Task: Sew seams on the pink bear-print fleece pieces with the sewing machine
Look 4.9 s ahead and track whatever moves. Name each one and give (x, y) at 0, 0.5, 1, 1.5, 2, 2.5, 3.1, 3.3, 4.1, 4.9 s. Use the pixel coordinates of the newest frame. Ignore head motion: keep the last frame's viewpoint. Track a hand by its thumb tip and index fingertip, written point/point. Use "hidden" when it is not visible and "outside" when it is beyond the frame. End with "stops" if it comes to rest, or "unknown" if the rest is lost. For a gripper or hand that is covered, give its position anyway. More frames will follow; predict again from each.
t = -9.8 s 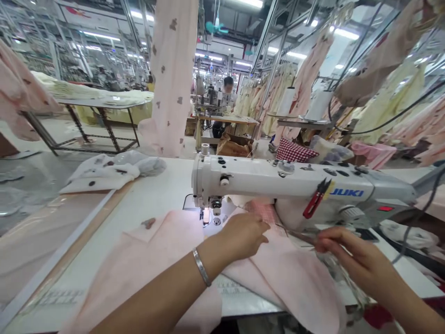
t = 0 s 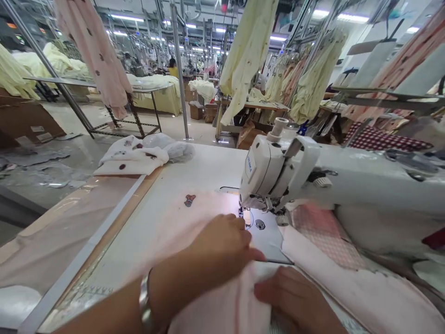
pink bear-print fleece garment: (195, 255) (181, 274) (194, 228) (189, 230) (168, 260) (178, 304) hidden hidden (172, 264) (163, 264)
left hand: (261, 260)/(245, 253) (252, 308)/(262, 294) (243, 264)/(239, 257) (237, 209)/(230, 211) (225, 278)/(235, 267) (244, 229)/(246, 231) unknown
right hand: (268, 304)/(259, 297) (272, 305)/(261, 309) (258, 260)/(247, 258) (251, 232)/(242, 226) (261, 320)/(249, 304) (288, 306)/(271, 266) unknown

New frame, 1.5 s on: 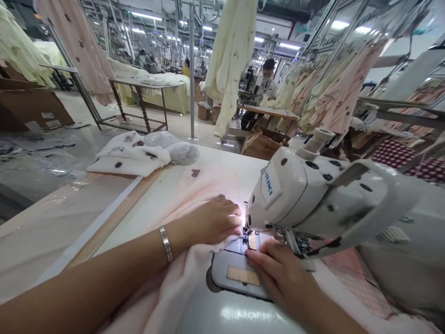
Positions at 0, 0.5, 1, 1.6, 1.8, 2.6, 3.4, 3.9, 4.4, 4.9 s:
pink bear-print fleece garment: (184, 250) (155, 290) outside hidden hidden (158, 298) (147, 298) (161, 266) (176, 261) (179, 257)
left hand: (242, 230)/(234, 230) (223, 325)/(235, 308) (253, 264)/(254, 265) unknown
right hand: (258, 261)/(247, 251) outside outside unknown

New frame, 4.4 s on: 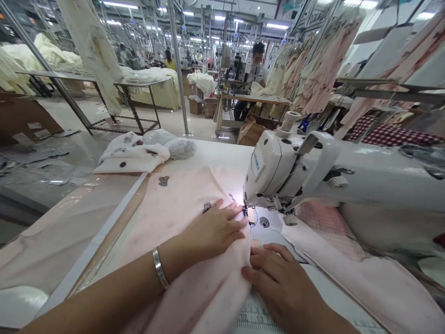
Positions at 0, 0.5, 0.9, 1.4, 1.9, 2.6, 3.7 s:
pink bear-print fleece garment: (188, 237) (190, 232) (194, 233) (180, 217) (143, 239) (146, 246) (169, 246)
left hand: (244, 232)/(248, 223) (246, 244)/(246, 245) (241, 233)/(243, 231) (238, 221)/(242, 207) (194, 290)/(202, 252) (142, 293)/(152, 284) (243, 250)/(239, 255)
right hand: (259, 271)/(243, 274) (261, 283)/(246, 280) (256, 260)/(247, 260) (231, 246)/(221, 235) (194, 189)/(191, 179) (173, 311)/(180, 309) (253, 262)/(254, 261)

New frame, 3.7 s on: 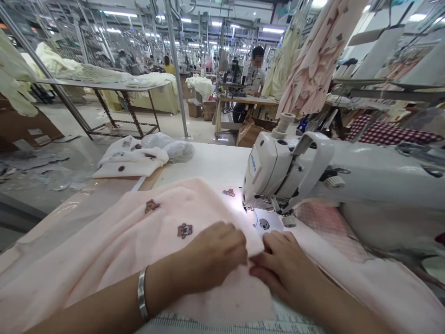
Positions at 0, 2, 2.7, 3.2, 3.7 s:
pink bear-print fleece garment: (167, 250) (164, 237) (213, 267) (213, 263) (216, 256)
left hand: (241, 253)/(238, 259) (223, 259)/(228, 229) (245, 253)/(249, 239) (246, 251)/(247, 241) (246, 235)/(243, 226)

